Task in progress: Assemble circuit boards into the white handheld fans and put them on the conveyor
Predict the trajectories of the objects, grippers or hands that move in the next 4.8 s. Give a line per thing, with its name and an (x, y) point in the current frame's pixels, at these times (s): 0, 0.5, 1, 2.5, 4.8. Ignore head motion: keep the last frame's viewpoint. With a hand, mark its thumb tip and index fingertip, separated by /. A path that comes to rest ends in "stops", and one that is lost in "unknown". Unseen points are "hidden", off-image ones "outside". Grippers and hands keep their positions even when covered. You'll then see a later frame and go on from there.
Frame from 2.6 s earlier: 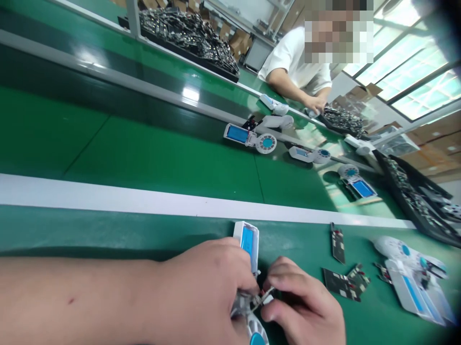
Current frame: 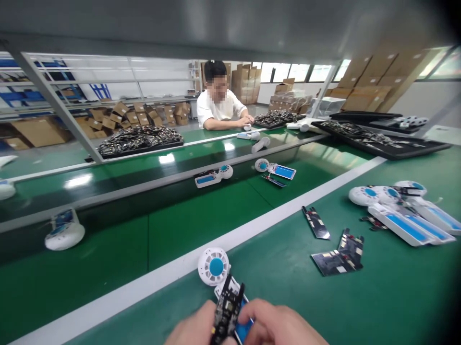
white handheld fan with circuit board: (232, 287) (229, 286) (230, 290) (185, 310) (102, 233)
white handheld fan with circuit board: (214, 175) (214, 175) (214, 175) (214, 175) (89, 216)

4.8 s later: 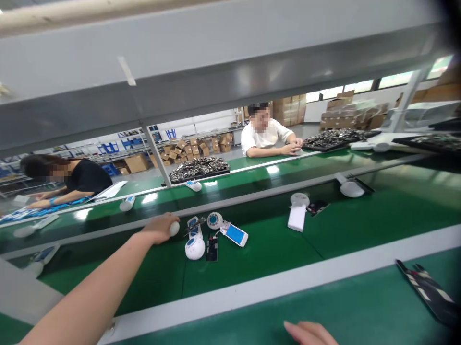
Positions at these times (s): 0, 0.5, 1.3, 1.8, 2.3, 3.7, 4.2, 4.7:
white handheld fan with circuit board: (173, 228) outside (270, 344) outside outside outside outside outside
left hand: (180, 226)/(179, 220) (258, 323)/(243, 324) (268, 329)/(262, 342) outside outside outside outside outside

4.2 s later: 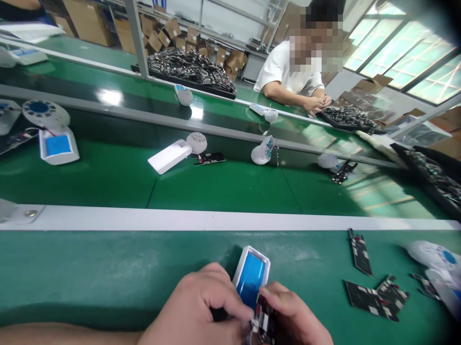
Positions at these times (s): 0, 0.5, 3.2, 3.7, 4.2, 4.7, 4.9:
white handheld fan with circuit board: (246, 302) (249, 308) (86, 108) stops
white handheld fan with circuit board: (52, 131) (52, 131) hidden hidden (222, 305) (247, 323) (260, 337)
white handheld fan with circuit board: (177, 152) (177, 152) (177, 152) outside (307, 303) (319, 292) (319, 292)
left hand: (252, 327)/(260, 343) (238, 322)/(251, 331) unknown

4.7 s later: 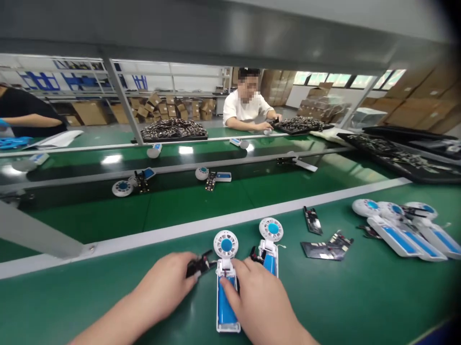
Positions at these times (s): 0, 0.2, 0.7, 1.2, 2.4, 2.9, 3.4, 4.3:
white handheld fan with circuit board: (227, 275) (225, 272) (205, 268) (207, 294) (216, 305) (205, 299) (205, 302) (204, 306)
left hand: (194, 277)/(199, 265) (198, 289)/(192, 294) (207, 281)/(206, 269) (187, 302)/(205, 293) (211, 307)/(211, 315) (202, 300)/(193, 317) (205, 302)/(199, 325) (207, 313)/(195, 335)
right hand: (233, 278)/(233, 272) (207, 317)/(221, 277) (226, 313)/(222, 303) (250, 304)/(226, 304) (222, 313)/(218, 280) (206, 325)/(197, 283) (205, 326)/(197, 284) (205, 329)/(194, 288)

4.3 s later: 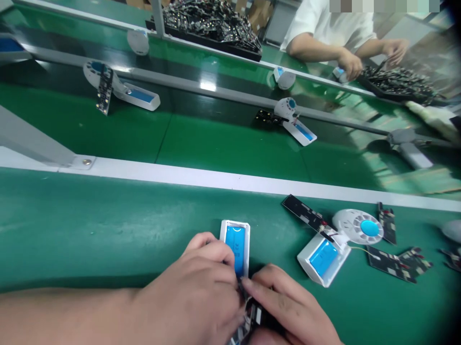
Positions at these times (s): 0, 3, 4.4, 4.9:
white handheld fan with circuit board: (235, 283) outside stops
white handheld fan with circuit board: (121, 86) (121, 86) (165, 279) outside

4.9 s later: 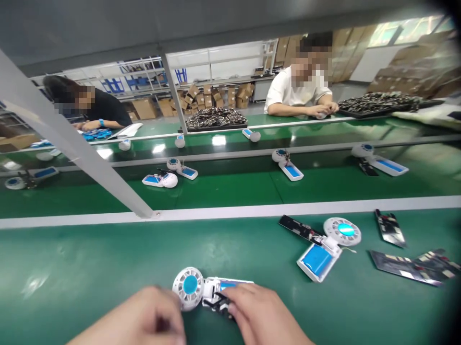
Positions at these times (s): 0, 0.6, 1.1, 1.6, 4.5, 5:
white handheld fan with circuit board: (209, 289) (254, 316) (274, 323) (262, 300) (140, 182) (140, 182)
white handheld fan with circuit board: (182, 170) (182, 170) (182, 170) (182, 170) hidden (75, 221)
right hand: (232, 307)/(214, 301) (284, 316)/(261, 302) (295, 339)/(288, 298) (278, 315)/(276, 281) unknown

